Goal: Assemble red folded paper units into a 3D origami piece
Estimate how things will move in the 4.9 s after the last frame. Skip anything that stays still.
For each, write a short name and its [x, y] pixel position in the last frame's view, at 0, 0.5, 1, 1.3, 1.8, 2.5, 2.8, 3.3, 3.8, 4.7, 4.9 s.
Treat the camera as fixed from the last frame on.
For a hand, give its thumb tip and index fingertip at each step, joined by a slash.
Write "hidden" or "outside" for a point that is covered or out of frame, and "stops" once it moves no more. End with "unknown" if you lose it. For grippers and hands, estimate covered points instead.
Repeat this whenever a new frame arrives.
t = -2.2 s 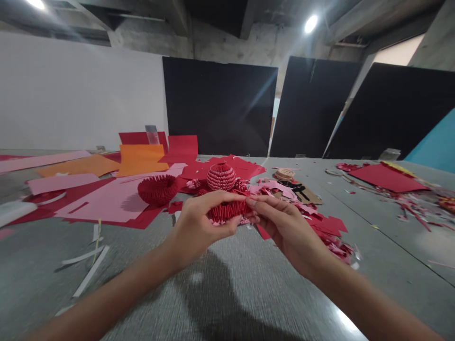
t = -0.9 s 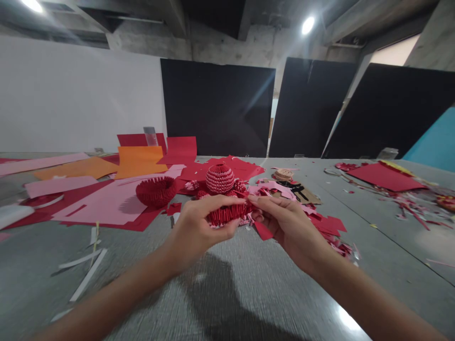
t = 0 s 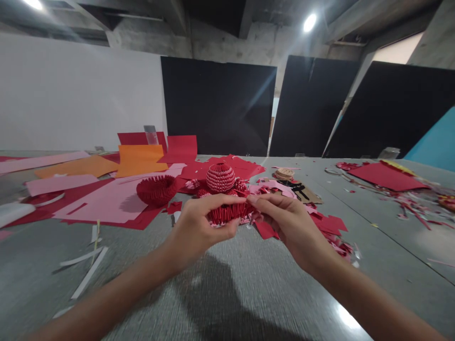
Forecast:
left hand: [235, 218]/[245, 201] [234, 213]/[241, 197] [235, 213]/[245, 196] [238, 214]/[246, 198] [236, 214]/[244, 197] [238, 219]/[246, 201] [237, 214]/[242, 198] [239, 213]/[243, 198] [238, 214]/[243, 198] [237, 200]/[252, 205] [237, 204]/[250, 199]
right hand: [253, 197]/[249, 204] [253, 196]/[247, 201] [253, 195]/[247, 200] [252, 195]/[249, 202] [252, 195]/[249, 202] [251, 197]/[248, 207] [252, 196]/[250, 206] [253, 197]/[248, 202] [250, 201]/[248, 203] [248, 203]/[255, 205] [247, 205]/[252, 207]

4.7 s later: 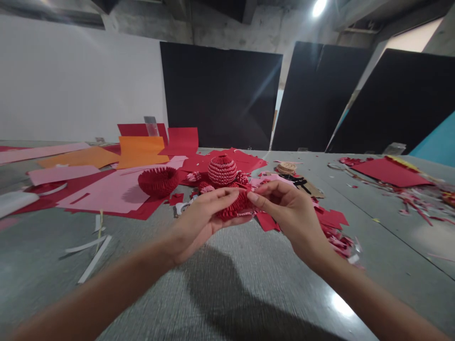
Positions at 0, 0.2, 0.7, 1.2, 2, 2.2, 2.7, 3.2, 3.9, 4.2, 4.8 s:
red modular origami ring: [234, 205] [234, 205] [232, 205] [233, 208] [231, 207] [231, 204] [232, 201] [232, 198] [237, 195] [236, 200] [231, 202]
left hand: [240, 191]/[255, 196] [240, 195]/[253, 190] [240, 192]/[246, 193] [242, 196]/[245, 195] [245, 230]/[251, 192] [245, 220]/[244, 191] [243, 212]/[237, 192] [241, 216]/[243, 187] [236, 193]/[237, 189] [241, 193]/[243, 199] [244, 198]/[254, 191]
right hand: [251, 194]/[258, 196] [251, 196]/[255, 198] [250, 206]/[243, 198] [252, 207]/[242, 202] [254, 208]/[240, 196] [250, 209]/[241, 196] [246, 209]/[244, 192] [243, 208]/[246, 194] [248, 205]/[249, 186] [249, 208]/[245, 192] [251, 210]/[243, 195]

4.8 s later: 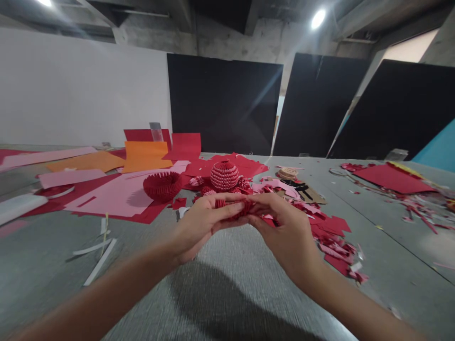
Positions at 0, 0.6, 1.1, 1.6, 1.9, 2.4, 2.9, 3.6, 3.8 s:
red modular origami ring: [234, 207] [231, 212] [209, 229] [204, 231] [211, 226] [214, 202] [219, 204] [226, 194] [226, 194]
left hand: [247, 203]/[257, 197] [246, 209]/[250, 204] [216, 219]/[219, 215] [211, 221]/[213, 214] [222, 216]/[224, 210] [223, 194]/[221, 187] [227, 194]/[229, 190] [234, 184]/[238, 181] [234, 184]/[237, 181]
right hand: [253, 215]/[246, 201] [251, 218]/[246, 202] [315, 245]/[319, 242] [318, 237]/[309, 235] [314, 238]/[309, 236] [291, 216]/[283, 215] [255, 202]/[257, 199] [246, 183]/[246, 189] [242, 183]/[245, 192]

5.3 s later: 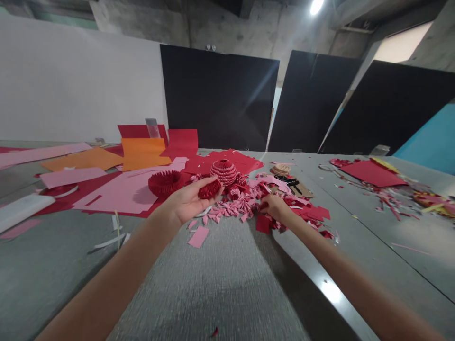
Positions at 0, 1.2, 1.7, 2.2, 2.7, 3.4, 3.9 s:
red modular origami ring: [209, 190] [202, 186] [221, 194] [215, 193] [199, 191] [211, 195] hidden
left hand: [214, 179]/[214, 175] [207, 177]/[207, 171] [227, 185]/[232, 183] [225, 184]/[229, 181] [201, 181]/[196, 175] [216, 186]/[217, 181] unknown
right hand: [259, 209]/[260, 204] [258, 198]/[260, 198] [241, 191]/[237, 187] [256, 189]/[249, 189] [225, 202]/[222, 200] [233, 189]/[226, 191] [236, 194]/[238, 194]

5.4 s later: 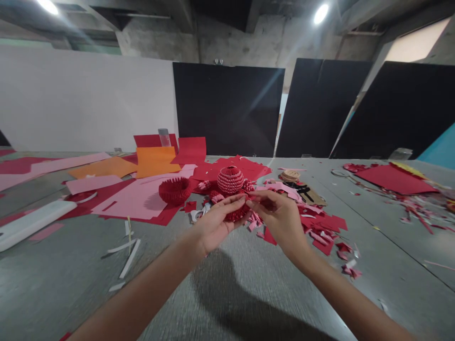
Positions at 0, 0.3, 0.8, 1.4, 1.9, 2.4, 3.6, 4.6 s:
right hand: [251, 202]/[248, 196] [251, 201]/[245, 200] [252, 202]/[245, 205] [252, 202]/[247, 205] [250, 203]/[247, 207] [281, 204]/[278, 207] [263, 197]/[260, 191] [260, 202]/[254, 200]

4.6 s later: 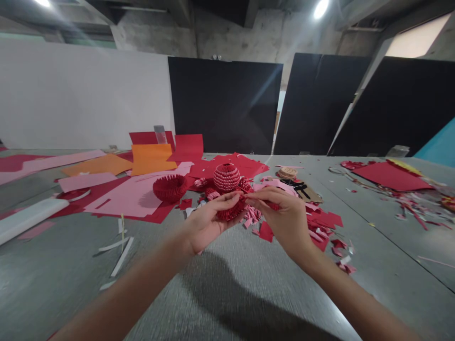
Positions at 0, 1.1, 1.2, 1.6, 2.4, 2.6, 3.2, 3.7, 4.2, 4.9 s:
left hand: [235, 198]/[238, 193] [236, 197]/[240, 193] [237, 198]/[240, 195] [239, 199]/[243, 196] [234, 193]/[237, 191] [236, 194]/[240, 193] [238, 195]/[239, 196] [238, 196]/[239, 195] [241, 198]/[243, 196] [242, 200]/[246, 198]
right hand: [252, 199]/[246, 197] [258, 200]/[248, 202] [257, 200]/[247, 201] [258, 204]/[245, 202] [251, 201]/[246, 198] [252, 202]/[245, 200] [253, 207]/[245, 203] [256, 202]/[245, 205] [258, 204]/[247, 208] [253, 205]/[239, 200]

